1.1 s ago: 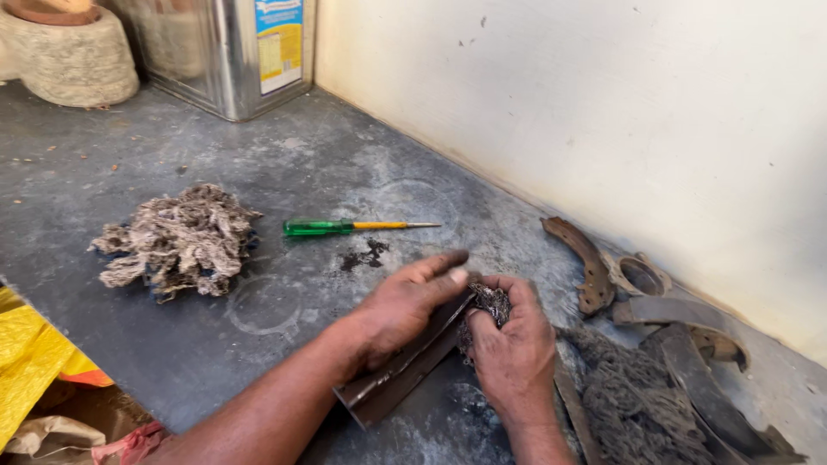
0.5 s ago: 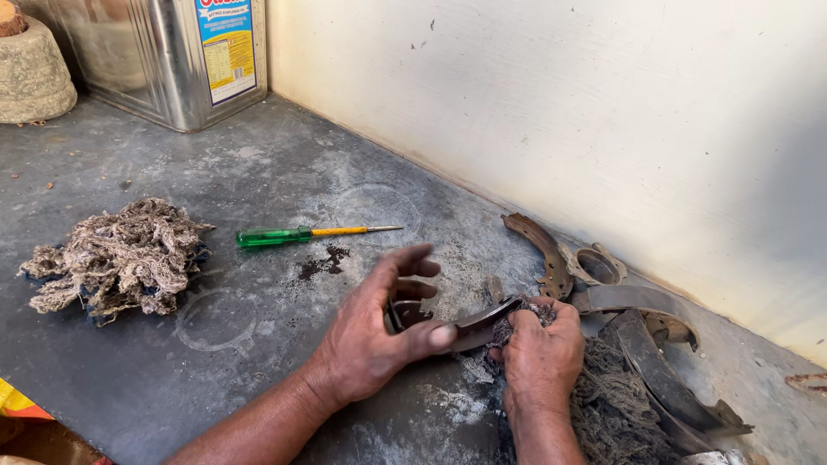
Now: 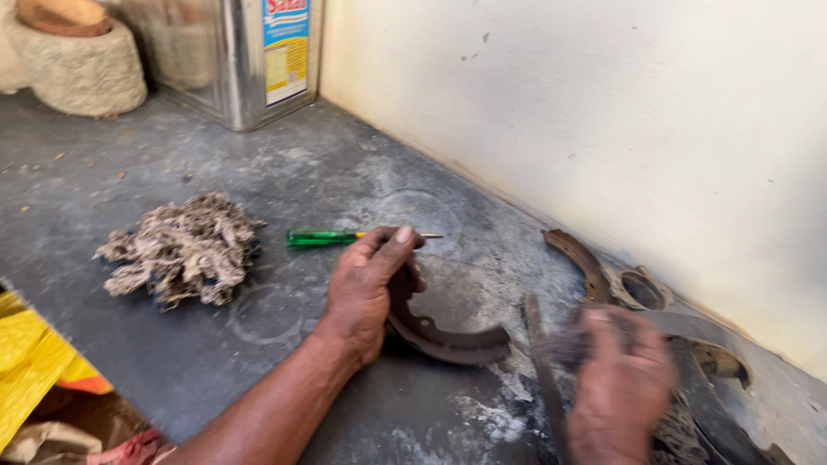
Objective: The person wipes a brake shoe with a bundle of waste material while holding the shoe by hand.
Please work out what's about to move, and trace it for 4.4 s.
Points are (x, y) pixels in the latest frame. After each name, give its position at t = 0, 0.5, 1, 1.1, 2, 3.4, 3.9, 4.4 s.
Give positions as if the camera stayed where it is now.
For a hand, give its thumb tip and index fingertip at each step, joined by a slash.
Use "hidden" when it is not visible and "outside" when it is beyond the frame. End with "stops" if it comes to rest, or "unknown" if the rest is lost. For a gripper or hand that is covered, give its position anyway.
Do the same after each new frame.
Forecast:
dark curved brake shoe: (426, 337) (412, 304) (404, 339) (413, 349) (415, 351) (400, 375) (407, 352) (396, 373)
small greasy wad of cotton waste: (571, 345) (411, 340) (443, 355) (465, 371) (464, 367) (459, 440) (477, 354) (411, 293)
left hand: (406, 232)/(416, 243) (413, 227)/(422, 257) (409, 228)/(424, 263) (413, 228)/(426, 265) (416, 226)/(424, 258) (412, 229)/(427, 257) (419, 246)/(425, 273) (420, 248)/(424, 274)
right hand: (598, 310)/(608, 301) (413, 354)/(409, 319) (455, 394)/(437, 366) (488, 399)/(475, 389) (484, 410)/(463, 382) (464, 444)/(460, 408) (494, 334)/(504, 314) (423, 310)/(416, 292)

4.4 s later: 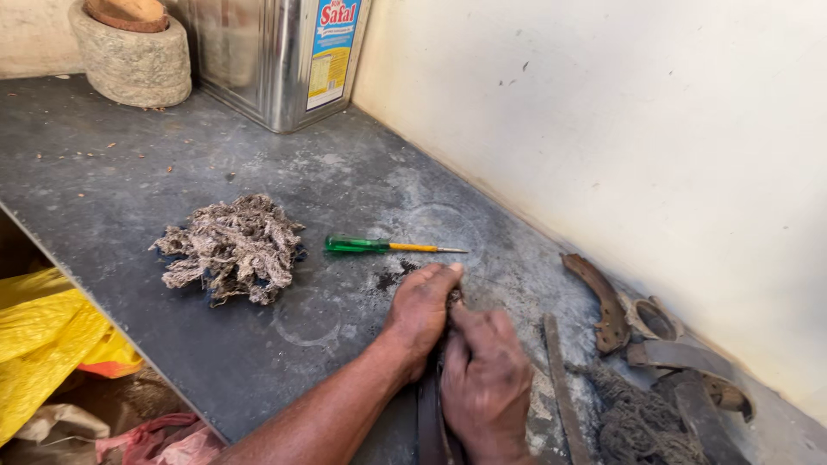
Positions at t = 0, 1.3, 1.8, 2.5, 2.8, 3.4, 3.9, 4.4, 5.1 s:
dark curved brake shoe: (432, 385) (426, 405) (437, 398) (442, 379) (440, 386) (441, 374) (431, 385) (447, 376) (440, 383)
small greasy wad of cotton waste: (455, 310) (447, 408) outside (465, 419) (453, 451) (457, 385) (439, 420) (487, 390) (457, 403)
left hand: (462, 267)/(463, 292) (463, 266)/(452, 288) (470, 260)/(460, 285) (483, 273)/(457, 269) (487, 282)/(466, 267) (454, 254)/(447, 261) (456, 261)/(441, 264) (473, 267)/(447, 259) (481, 273)/(453, 264)
right hand: (465, 327)/(459, 309) (465, 437)/(452, 393) outside/(455, 416) (444, 451)/(455, 371) outside/(450, 451) (458, 386)/(466, 352) (458, 450)/(448, 414) (490, 391)/(492, 366) (449, 419)/(450, 419)

